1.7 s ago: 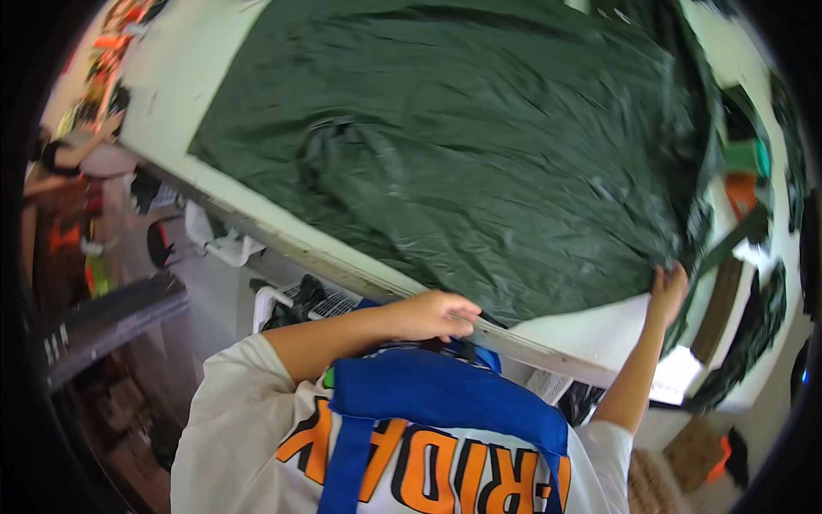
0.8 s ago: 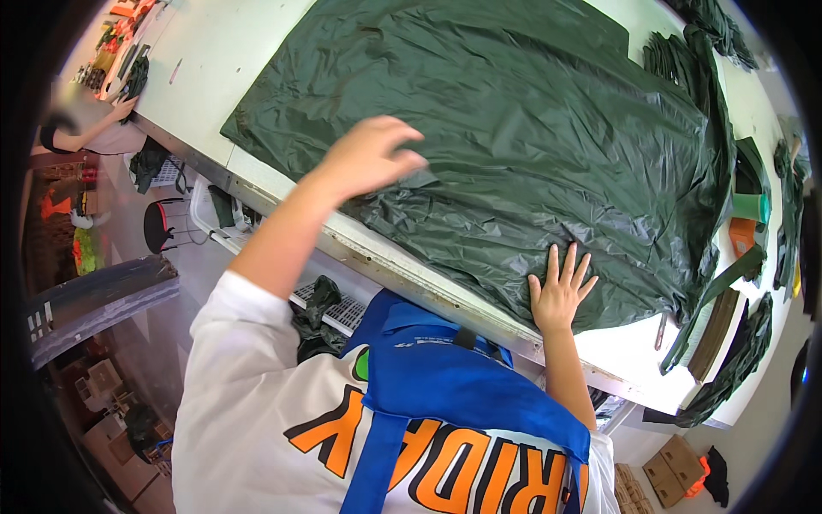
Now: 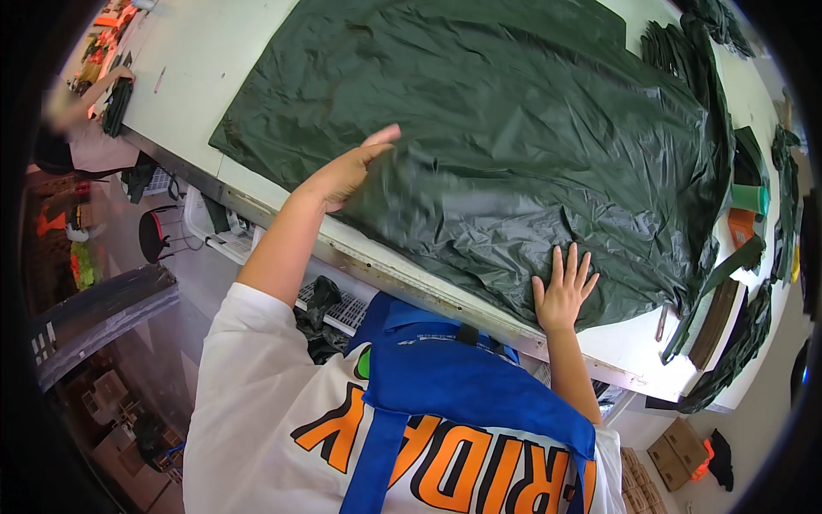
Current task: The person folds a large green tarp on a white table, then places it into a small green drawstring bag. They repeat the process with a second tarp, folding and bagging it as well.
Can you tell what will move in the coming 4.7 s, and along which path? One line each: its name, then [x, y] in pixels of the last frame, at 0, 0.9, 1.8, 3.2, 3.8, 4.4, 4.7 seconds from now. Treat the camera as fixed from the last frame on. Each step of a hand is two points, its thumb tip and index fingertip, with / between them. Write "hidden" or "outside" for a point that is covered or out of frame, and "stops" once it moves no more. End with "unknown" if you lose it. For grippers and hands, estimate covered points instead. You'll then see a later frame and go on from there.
large dark green tarp (raincoat-like sheet): [482, 154] [478, 153] [468, 155] [536, 166] [546, 175] [477, 187] [453, 172]
left hand: [394, 170]/[406, 159] [420, 155]/[427, 152] [304, 192]/[280, 172] [493, 188]/[505, 153] [505, 265]/[513, 264] [429, 199]/[436, 163] [300, 168]/[289, 137]

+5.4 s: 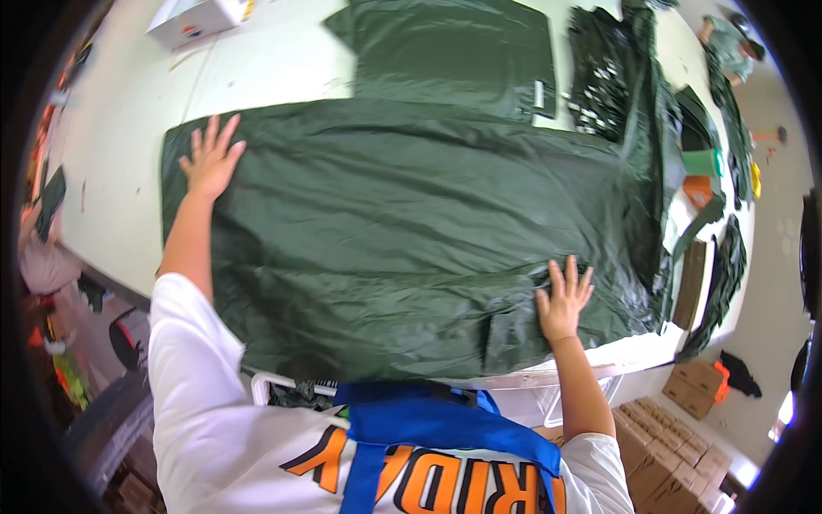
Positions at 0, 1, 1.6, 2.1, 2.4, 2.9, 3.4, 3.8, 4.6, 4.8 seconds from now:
large dark green tarp (raincoat-like sheet): [411, 238] [575, 167] [518, 240] [433, 242] [418, 242] [446, 240] [499, 246] [456, 240] [431, 237] [431, 232]
left hand: [240, 147]/[233, 121] [622, 218]/[629, 185] [335, 206]/[306, 149] [318, 187]/[298, 161] [325, 162]/[321, 160] [460, 138]/[457, 110] [590, 147]/[579, 138] [379, 153]/[340, 128] [326, 118]/[326, 111] [334, 116]/[329, 94]
right hand: [539, 292]/[554, 263] [573, 181]/[562, 162] [624, 246]/[628, 211] [585, 142]/[585, 140] [563, 215]/[566, 178] [622, 258]/[624, 243] [633, 263]/[634, 252] [564, 185]/[576, 154] [570, 176]/[579, 148] [591, 164]/[602, 141]

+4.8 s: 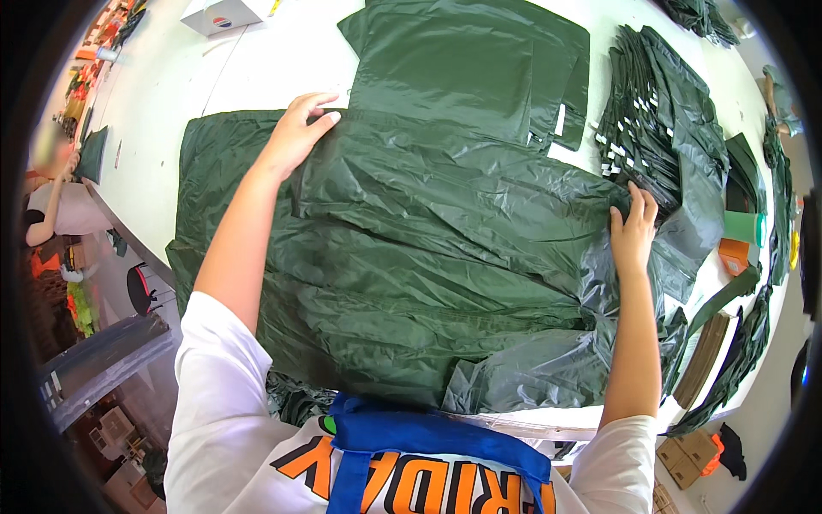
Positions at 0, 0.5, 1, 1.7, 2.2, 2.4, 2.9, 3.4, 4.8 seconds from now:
large dark green tarp (raincoat-like sheet): [417, 257] [405, 270] [391, 270] [411, 256] [360, 326] [405, 343] [479, 342] [481, 340] [335, 304]
left hand: [338, 122]/[337, 99] [313, 287]/[311, 262] [329, 254]/[321, 232] [346, 129]/[355, 99] [279, 367]/[275, 367] [324, 392]/[323, 370] [353, 362]/[378, 334] [363, 362]/[387, 332] [195, 268]/[194, 260]
right hand: [617, 209]/[634, 184] [550, 338]/[560, 314] [574, 317]/[588, 299] [606, 205]/[602, 174] [593, 403]/[591, 397] [558, 409]/[556, 403] [665, 338]/[659, 318] [681, 325]/[681, 311] [459, 361]/[486, 328]

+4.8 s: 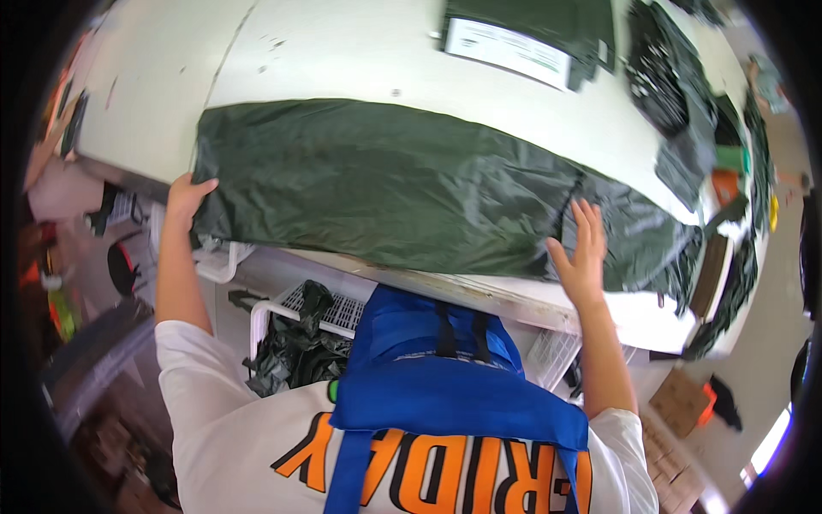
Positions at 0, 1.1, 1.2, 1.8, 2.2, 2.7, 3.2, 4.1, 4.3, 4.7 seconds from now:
large dark green tarp (raincoat-like sheet): [417, 190] [671, 290] [628, 247] [630, 257] [619, 257] [610, 243] [619, 245] [623, 246] [632, 252] [643, 257]
left hand: [213, 182]/[209, 177] [683, 335]/[708, 330] [669, 326]/[696, 319] [527, 273]/[573, 247] [448, 267]/[496, 227] [515, 180]/[511, 147] [533, 183]/[526, 142] [581, 208]/[597, 166] [666, 220]/[667, 195] [672, 217]/[678, 204]
right hand: [549, 243]/[576, 205] [515, 259]/[513, 229] [513, 258]/[510, 228] [634, 324]/[627, 319] [657, 307]/[660, 299] [673, 289]/[667, 283] [676, 286]/[685, 291] [656, 292]/[654, 296] [663, 287]/[659, 282] [664, 297]/[662, 292]

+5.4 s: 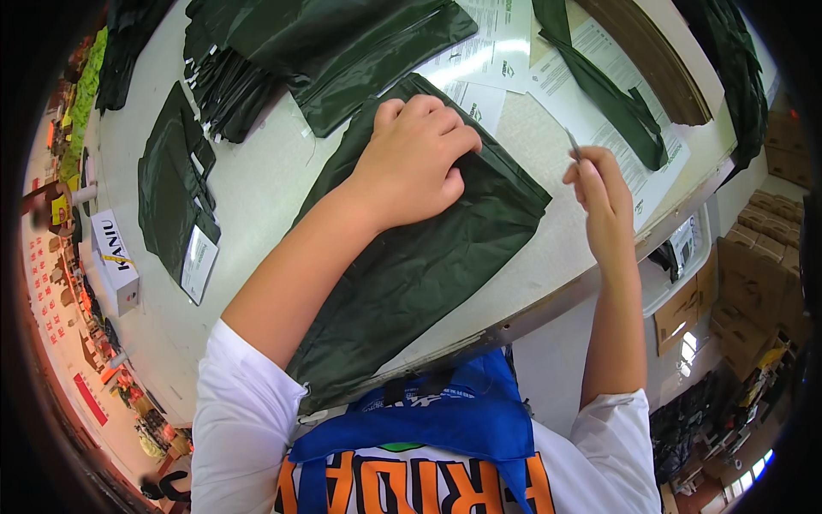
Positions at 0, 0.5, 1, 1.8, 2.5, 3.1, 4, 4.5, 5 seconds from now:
large dark green tarp (raincoat-like sheet): [411, 244] [411, 239] [395, 240] [372, 249] [402, 235] [400, 242] [393, 257] [372, 280] [370, 257]
small thread snips: [574, 148] [539, 153] [498, 237] [465, 185] [608, 130] stops
left hand: [448, 167]/[466, 154] [438, 204]/[456, 196] [414, 201]/[433, 174] [405, 208]/[411, 156] [385, 147]/[359, 101] [386, 134]/[375, 126] [364, 140]/[381, 102] [314, 211]/[344, 160] [360, 135]/[361, 121]
right hand: [577, 170]/[575, 163] [516, 171]/[524, 150] [499, 240]/[498, 221] [468, 200]/[465, 170] [552, 221]/[574, 201] [604, 196]/[615, 187] [538, 245]/[564, 211] [516, 249]/[491, 232] [473, 225]/[487, 210]

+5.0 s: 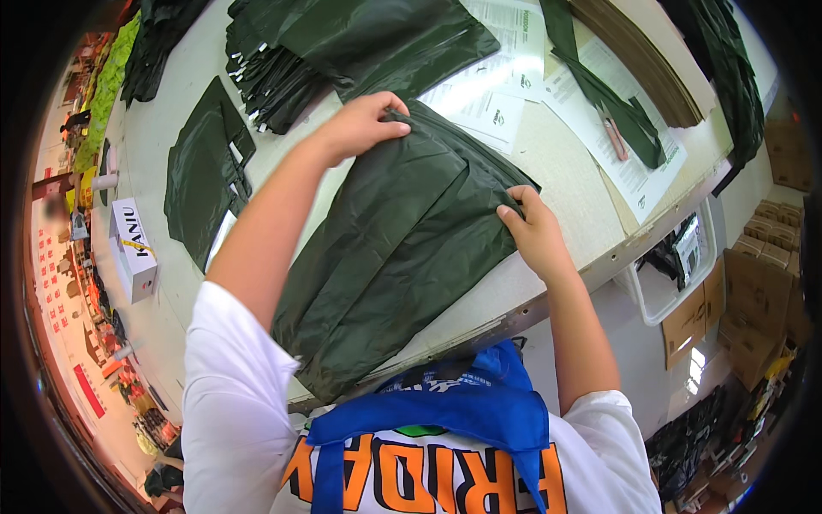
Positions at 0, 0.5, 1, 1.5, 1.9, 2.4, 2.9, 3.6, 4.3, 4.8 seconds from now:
large dark green tarp (raincoat-like sheet): [405, 238] [385, 252] [357, 284] [353, 273] [350, 273] [345, 273] [354, 234] [421, 184] [357, 250] [370, 267]
left hand: [402, 130]/[402, 119] [321, 274]/[289, 243] [329, 389]/[305, 376] [333, 348]/[303, 325] [330, 330]/[300, 306] [296, 337]/[279, 332] [342, 373]/[295, 287] [397, 265]/[371, 239] [366, 315]/[354, 285] [367, 325]/[361, 293]
right hand: [497, 212]/[508, 201] [450, 156]/[475, 161] [476, 125]/[494, 135] [475, 111]/[484, 122] [424, 138]/[406, 105] [416, 131]/[408, 91] [372, 232]/[353, 217] [524, 128]/[527, 129] [450, 244]/[455, 231] [410, 253]/[429, 237]

